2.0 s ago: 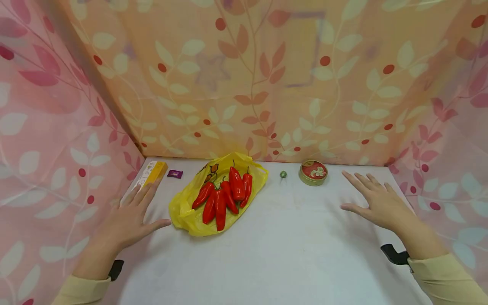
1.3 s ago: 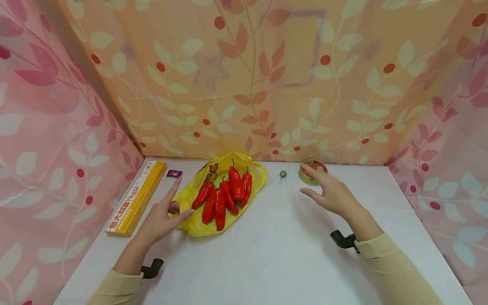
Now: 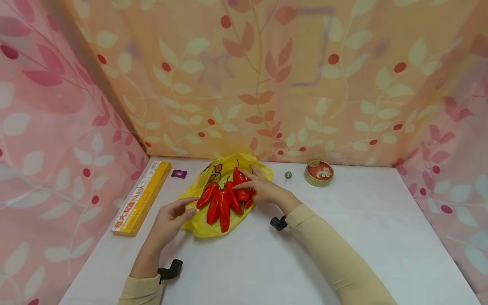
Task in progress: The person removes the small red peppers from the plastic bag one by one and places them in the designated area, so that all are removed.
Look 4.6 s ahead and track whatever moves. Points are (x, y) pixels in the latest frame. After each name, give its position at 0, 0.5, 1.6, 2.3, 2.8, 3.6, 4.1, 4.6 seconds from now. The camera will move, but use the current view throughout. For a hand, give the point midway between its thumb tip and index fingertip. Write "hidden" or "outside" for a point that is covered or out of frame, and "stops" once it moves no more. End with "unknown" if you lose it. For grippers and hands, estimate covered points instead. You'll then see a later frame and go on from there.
small red pepper: (241, 186) (242, 187) (318, 204) (364, 221) (374, 226) stops
right hand: (244, 194) (241, 195) (318, 194) (366, 206) (376, 211) (366, 194) (319, 185) (277, 178)

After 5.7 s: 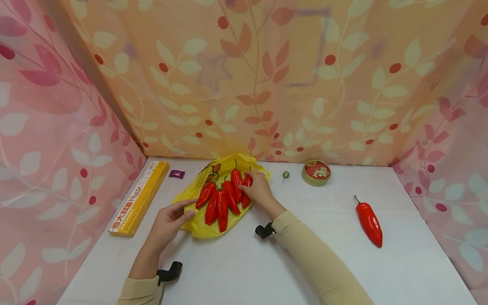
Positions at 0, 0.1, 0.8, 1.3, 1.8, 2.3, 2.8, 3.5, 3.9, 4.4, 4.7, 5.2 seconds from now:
small red pepper: (246, 190) (246, 190) (251, 197) (268, 202) (296, 206) (333, 212) (355, 220) (358, 226) stops
right hand: (240, 180) (241, 181) (244, 186) (260, 190) (290, 192) (329, 198) (350, 208) (354, 212) (338, 201) (310, 190) (294, 187) (264, 184)

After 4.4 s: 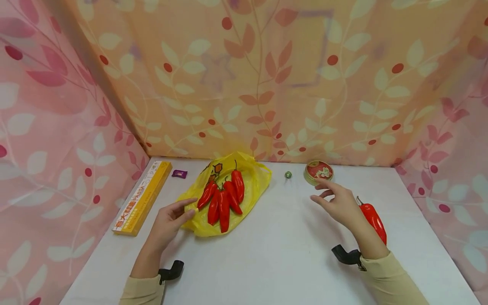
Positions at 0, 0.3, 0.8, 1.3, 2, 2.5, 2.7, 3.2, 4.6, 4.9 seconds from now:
small red pepper: (238, 185) (238, 185) (238, 185) (238, 185) (238, 184) (245, 190) (249, 195) (273, 207) (344, 219) (345, 223)
right hand: (312, 190) (296, 186) (266, 184) (241, 177) (231, 177) (237, 183) (240, 186) (266, 194) (340, 207) (341, 211)

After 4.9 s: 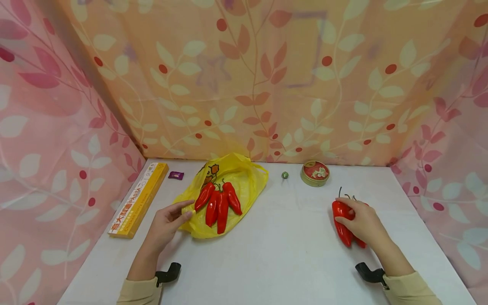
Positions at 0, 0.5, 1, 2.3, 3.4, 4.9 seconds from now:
small red pepper: (233, 198) (233, 198) (233, 198) (233, 198) (232, 197) (273, 202)
right hand: (337, 211) (338, 212) (330, 201) (258, 187) (225, 191) (265, 188)

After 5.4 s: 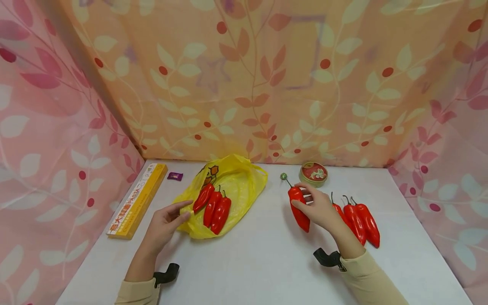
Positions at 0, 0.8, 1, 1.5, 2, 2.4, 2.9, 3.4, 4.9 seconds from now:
small red pepper: (299, 208) (329, 220) stops
small red pepper: (220, 215) (220, 215) (220, 215) (220, 215) (220, 215) (220, 215) (220, 215) (221, 216) (270, 208)
right hand: (293, 194) (324, 207) (322, 208) (321, 207) (299, 191) (263, 185) (228, 193) (220, 199) (261, 192)

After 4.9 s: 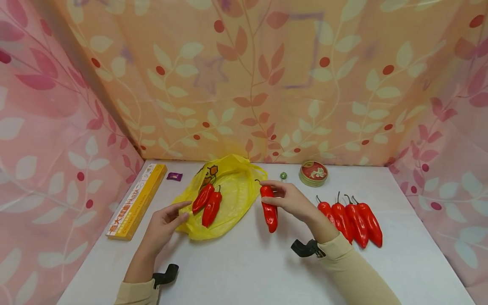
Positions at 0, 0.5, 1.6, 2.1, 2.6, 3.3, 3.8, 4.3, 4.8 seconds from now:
small red pepper: (269, 208) (309, 214) (317, 222) stops
small red pepper: (211, 209) (211, 209) (211, 209) (211, 209) (211, 209) (211, 211) (211, 211) (213, 212) (223, 202)
right hand: (260, 192) (298, 199) (304, 208) (282, 192) (237, 181) (211, 192) (210, 196) (209, 200) (216, 186)

